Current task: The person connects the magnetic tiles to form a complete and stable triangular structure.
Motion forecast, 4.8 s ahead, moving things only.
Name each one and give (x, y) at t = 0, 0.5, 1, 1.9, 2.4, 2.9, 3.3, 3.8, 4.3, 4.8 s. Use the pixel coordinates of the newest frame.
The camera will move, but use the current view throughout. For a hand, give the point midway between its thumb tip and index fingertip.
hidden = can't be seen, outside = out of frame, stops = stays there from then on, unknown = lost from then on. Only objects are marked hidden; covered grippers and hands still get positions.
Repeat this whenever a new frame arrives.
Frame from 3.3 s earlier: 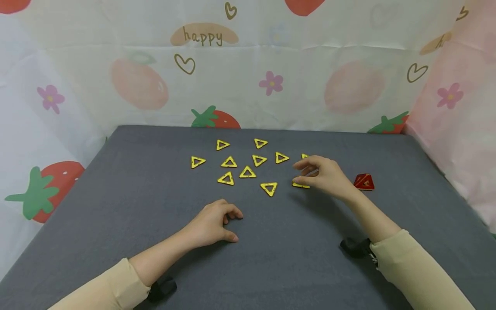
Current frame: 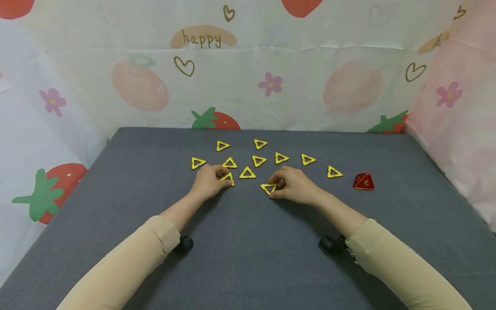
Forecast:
yellow and red triangular magnetic tile: (269, 189) (269, 188) (269, 190) (263, 198) (259, 211) stops
yellow and red triangular magnetic tile: (228, 180) (228, 180) (227, 180) (228, 180) (227, 180) (227, 180) (228, 180) (229, 182) (236, 193) (249, 208)
left hand: (229, 175) (227, 176) (226, 176) (227, 176) (227, 177) (225, 176) (224, 177) (224, 181) (233, 193) (243, 205)
right hand: (264, 188) (265, 188) (268, 186) (262, 195) (256, 202) (256, 205) (253, 207) stops

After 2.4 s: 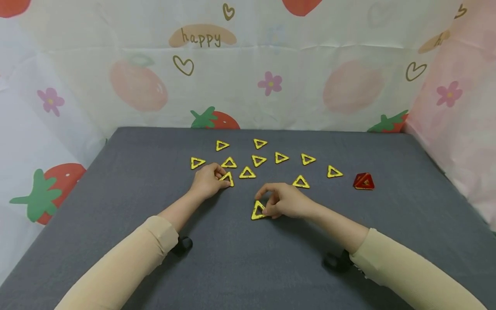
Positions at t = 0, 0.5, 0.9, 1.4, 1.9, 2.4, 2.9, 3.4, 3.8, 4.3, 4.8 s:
yellow and red triangular magnetic tile: (227, 180) (227, 180) (228, 180) (229, 182) (236, 193) (249, 208) stops
left hand: (226, 177) (225, 176) (224, 177) (224, 181) (232, 193) (243, 205) (247, 206) (248, 210) stops
right hand: (256, 202) (256, 205) (253, 207) (254, 209) (255, 209) (255, 210) (255, 210) (256, 210) (256, 210) (265, 194) (293, 167)

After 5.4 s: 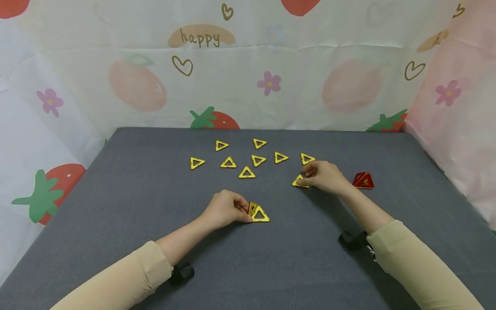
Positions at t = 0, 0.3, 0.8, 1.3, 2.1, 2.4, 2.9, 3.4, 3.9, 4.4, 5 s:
yellow and red triangular magnetic tile: (301, 182) (300, 181) (300, 181) (300, 180) (292, 185) (282, 193) (272, 202) (268, 205) (266, 206) (264, 207) (263, 210)
right hand: (293, 175) (292, 176) (292, 177) (294, 178) (287, 181) (278, 188) (268, 197) (263, 201) (261, 203) (259, 205) (258, 207)

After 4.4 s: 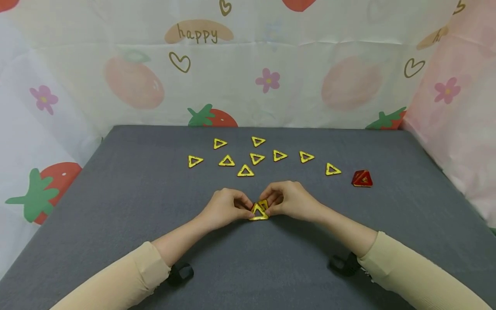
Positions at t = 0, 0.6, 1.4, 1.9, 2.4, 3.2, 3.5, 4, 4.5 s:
right hand: (258, 203) (256, 206) (256, 208) (256, 207) (256, 206) (303, 159) (312, 159) (316, 164) (317, 165)

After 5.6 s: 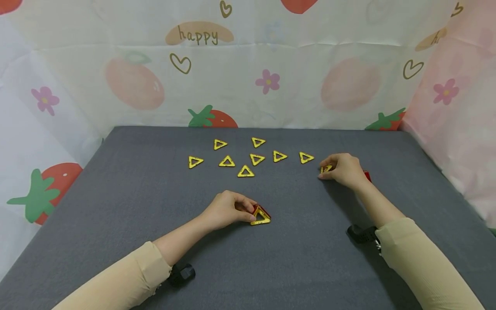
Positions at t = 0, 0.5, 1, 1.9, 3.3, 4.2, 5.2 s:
yellow and red triangular magnetic tile: (326, 170) (316, 166) (304, 168) (275, 193) (260, 217) stops
right hand: (312, 170) (308, 165) (297, 168) (271, 190) (260, 213) stops

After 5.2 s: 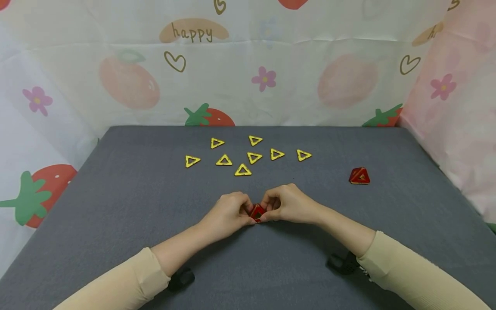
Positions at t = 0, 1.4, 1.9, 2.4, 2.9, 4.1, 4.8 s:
yellow and red triangular magnetic tile: (258, 218) (258, 217) (268, 206) (305, 172) (349, 155) (383, 177) (382, 177)
yellow and red triangular magnetic tile: (254, 212) (253, 211) (263, 200) (300, 166) (344, 150) (378, 173) (377, 173)
yellow and red triangular magnetic tile: (261, 210) (261, 208) (270, 198) (307, 164) (351, 148) (385, 171) (383, 171)
yellow and red triangular magnetic tile: (259, 214) (258, 213) (268, 202) (307, 169) (352, 153) (385, 174) (383, 174)
right hand: (258, 213) (259, 210) (268, 199) (302, 170) (344, 154) (374, 172) (373, 171)

